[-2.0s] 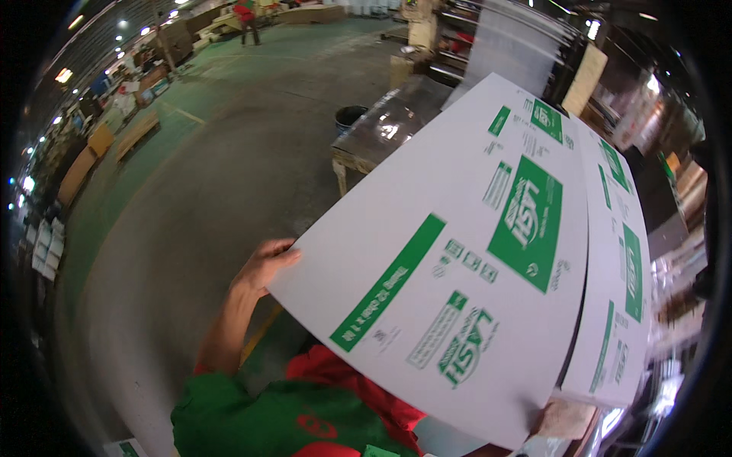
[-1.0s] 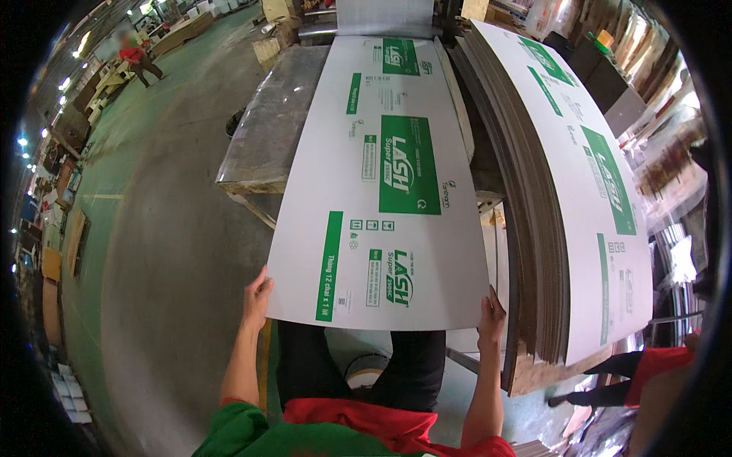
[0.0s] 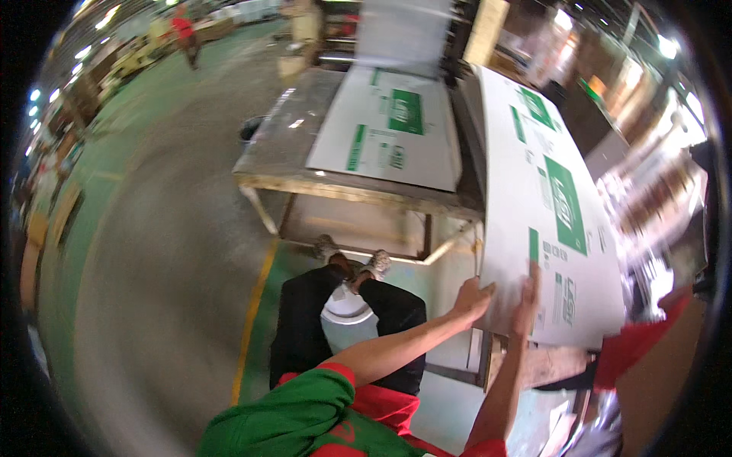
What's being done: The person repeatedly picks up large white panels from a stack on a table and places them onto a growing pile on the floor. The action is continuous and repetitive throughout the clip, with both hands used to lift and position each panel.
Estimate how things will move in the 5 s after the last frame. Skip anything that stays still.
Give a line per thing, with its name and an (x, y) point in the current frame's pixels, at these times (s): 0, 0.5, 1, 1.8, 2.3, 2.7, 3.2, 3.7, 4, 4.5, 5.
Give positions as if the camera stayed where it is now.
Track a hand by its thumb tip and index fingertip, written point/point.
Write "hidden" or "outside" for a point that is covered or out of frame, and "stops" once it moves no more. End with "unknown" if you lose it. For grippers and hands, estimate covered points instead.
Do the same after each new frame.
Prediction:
white cardboard sheet with green print: (543, 206) (458, 232) (353, 249) (395, 190) (399, 155) (407, 193) (407, 193) (407, 193) (407, 193) (407, 193) hidden
white cardboard sheet with green print: hidden hidden hidden (577, 186) (577, 186) (598, 230) (578, 323) (432, 370) (365, 365) (391, 313) (406, 236)
left hand: (498, 280)/(491, 284) (304, 335)/(310, 334) (249, 346)/(247, 334) (268, 313)/(259, 299) (289, 239)/(277, 230) (370, 300)/(364, 287) (500, 410)/(498, 397) (277, 442)/(285, 429) (268, 413)/(269, 408) (264, 423)/(250, 407) (274, 336)/(261, 326)
right hand: (525, 286)/(537, 267) (550, 362)/(554, 351) (472, 372)/(475, 358) (476, 347)/(478, 339) (472, 270)/(470, 272) (572, 367)/(600, 350) (571, 448)/(588, 434) (557, 427)/(560, 415) (487, 410)/(491, 401) (479, 429)/(476, 431) (483, 354)/(481, 357)

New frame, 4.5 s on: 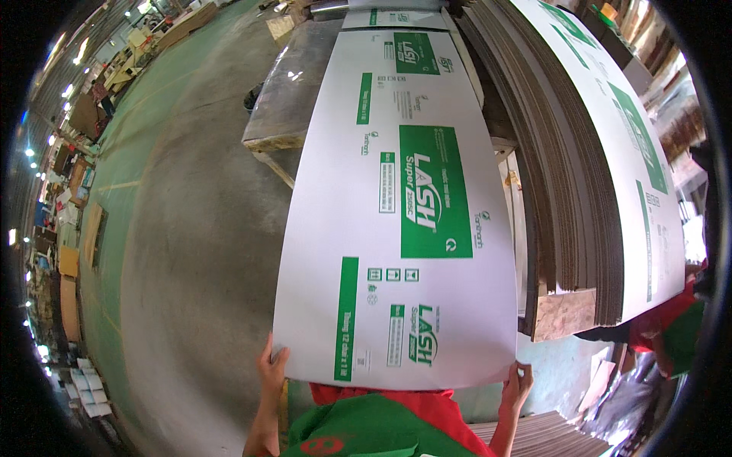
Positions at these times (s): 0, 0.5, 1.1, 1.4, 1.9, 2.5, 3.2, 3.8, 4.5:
white cardboard sheet with green print: (406, 194) (414, 113) (419, 142) (399, 182) (399, 182) (399, 182) (399, 182) hidden hidden
white cardboard sheet with green print: (623, 143) (623, 143) (623, 143) (638, 239) (666, 276) (419, 417) (346, 350) (386, 180) (387, 145)
white cardboard sheet with green print: hidden hidden hidden hidden (622, 205) (622, 205) (622, 205) (622, 205) (624, 224)
left hand: (286, 351)/(274, 336) (297, 252)/(286, 247) (341, 228)/(326, 213) (406, 314)/(402, 300) (519, 382)/(530, 369) (279, 407)/(285, 392) (270, 396)/(270, 392) (290, 262)/(293, 263) (360, 297)/(362, 289)
right hand: (515, 364)/(512, 367) (520, 272)/(518, 276) (522, 310)/(544, 291) (604, 372)/(617, 360) (636, 408)/(647, 393) (569, 423)/(580, 406) (472, 422)/(479, 408) (497, 275)/(496, 267) (575, 410)/(593, 399)

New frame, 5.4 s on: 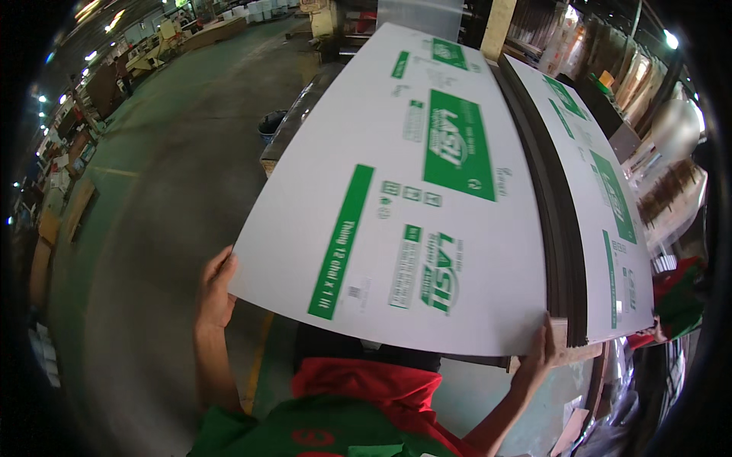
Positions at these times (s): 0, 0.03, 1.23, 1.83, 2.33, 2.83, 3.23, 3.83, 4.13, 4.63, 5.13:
white cardboard sheet with green print: (597, 194) (597, 194) (597, 194) (597, 194) (594, 221) (467, 224) (397, 232) (409, 244) (417, 190) (421, 160) (442, 211)
white cardboard sheet with green print: hidden hidden hidden hidden hidden (598, 214) (598, 214) (598, 214) (598, 214) (598, 214) (599, 232)
left hand: (239, 259)/(248, 247) (231, 259)/(238, 245) (295, 245)/(288, 245) (348, 249)/(343, 237) (447, 290)/(475, 298) (269, 363)/(274, 368) (263, 345)/(263, 333) (257, 359)/(255, 349) (283, 294)/(279, 289) (313, 230)/(302, 222) (428, 327)/(427, 314)
right hand: (543, 339)/(546, 324) (532, 328)/(534, 312) (489, 286)/(491, 279) (530, 316)/(558, 304) (555, 345)/(564, 324) (555, 387)/(554, 384) (479, 370)/(485, 357) (480, 393)/(482, 384) (493, 320)/(494, 317) (480, 253)/(485, 253) (576, 367)/(583, 358)

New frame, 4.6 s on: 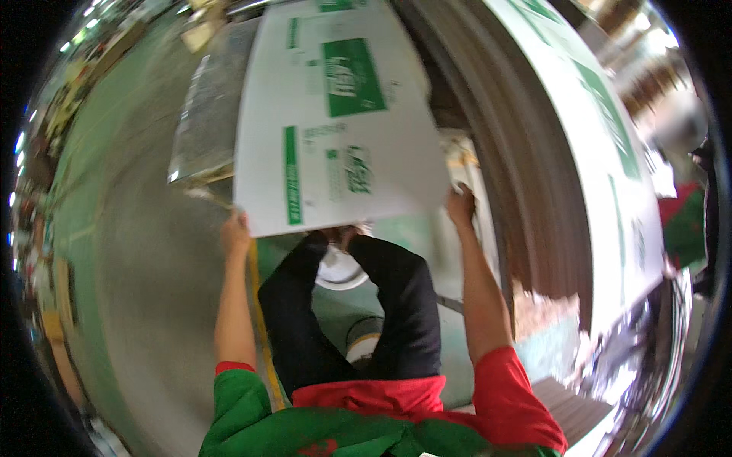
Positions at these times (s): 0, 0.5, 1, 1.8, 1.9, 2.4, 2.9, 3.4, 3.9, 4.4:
white cardboard sheet with green print: (334, 97) (333, 229) (333, 229) (333, 229) (333, 229) hidden hidden hidden hidden hidden
white cardboard sheet with green print: (595, 126) (597, 149) (564, 296) (387, 364) (391, 374) (387, 332) (367, 231) (348, 223) stops
white cardboard sheet with green print: hidden hidden (625, 213) (625, 213) (625, 213) (625, 213) (625, 213) (625, 213) (582, 263) (457, 326)
left hand: (248, 216)/(235, 210) (400, 309)/(396, 289) (407, 450)/(412, 433) outside/(309, 450) outside/(307, 455) (308, 441)/(293, 429) (280, 364)/(264, 351) (374, 377)/(361, 365) outside/(499, 443) outside
right hand: (450, 185)/(457, 183) (586, 326)/(593, 316) (568, 437)/(582, 432) (506, 404)/(511, 391) (508, 414)/(516, 398) (512, 381)/(517, 366) (498, 301)/(501, 286) (573, 403)/(595, 399) (573, 439)/(587, 429) (562, 409)/(565, 393)

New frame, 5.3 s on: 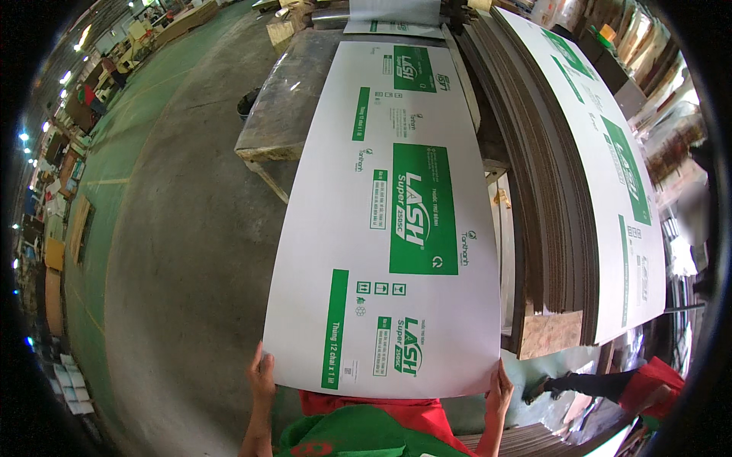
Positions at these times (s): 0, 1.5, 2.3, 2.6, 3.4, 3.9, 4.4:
white cardboard sheet with green print: (397, 208) (424, 156) (424, 156) (424, 156) hidden hidden hidden
white cardboard sheet with green print: (609, 169) (623, 196) (420, 300) (398, 329) (419, 267) (410, 200) (423, 212)
white cardboard sheet with green print: hidden hidden (611, 265) (611, 265) (611, 265) (611, 265) (605, 299)
left hand: (270, 353)/(262, 339) (439, 310)/(436, 291) (284, 403)/(294, 399) (297, 408)/(303, 408) (306, 357)/(314, 366) (299, 292)/(306, 294) (442, 375)/(444, 366)
right hand: (496, 368)/(498, 357) (619, 348)/(621, 343) (509, 392)/(517, 379) (480, 392)/(487, 377) (501, 348)/(502, 338) (492, 324)/(508, 309) (550, 409)/(561, 404)

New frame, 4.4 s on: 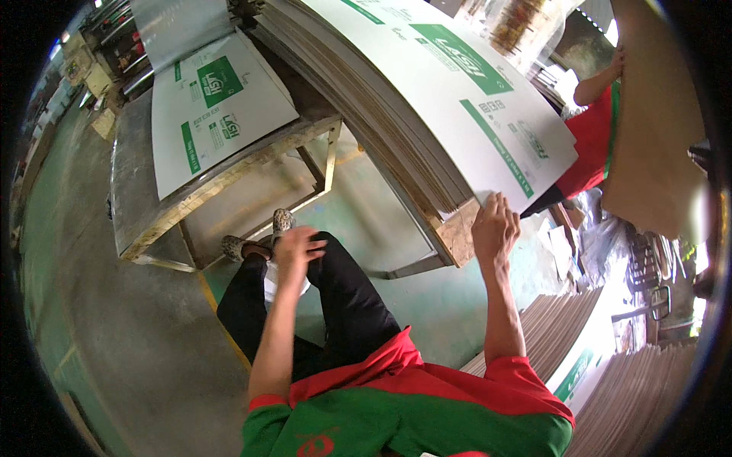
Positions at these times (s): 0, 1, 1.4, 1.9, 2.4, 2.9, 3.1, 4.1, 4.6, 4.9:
white cardboard sheet with green print: (448, 74) (249, 217) (254, 225) (226, 159) (232, 130) (246, 157) (246, 157) (246, 157) (246, 157) hidden
white cardboard sheet with green print: hidden hidden hidden (426, 33) (426, 33) (505, 89) (514, 90) (285, 291) (312, 291) (267, 207)
left hand: (303, 229)/(310, 227) (243, 385)/(246, 378) (256, 406)/(242, 394) (211, 335)/(202, 332) (193, 256)/(182, 260) (317, 278)/(305, 267) (371, 276)/(373, 257) (279, 418)/(284, 410) (305, 430)/(289, 423) (252, 364)/(241, 360)
right hand: (487, 208)/(494, 195) (433, 266)/(433, 248) (449, 298)/(443, 280) (408, 229)/(405, 219) (356, 169)/(360, 168) (548, 228)/(555, 208) (578, 206)/(585, 190) (445, 294)/(441, 282) (471, 311)/(466, 302) (425, 248)/(422, 241)

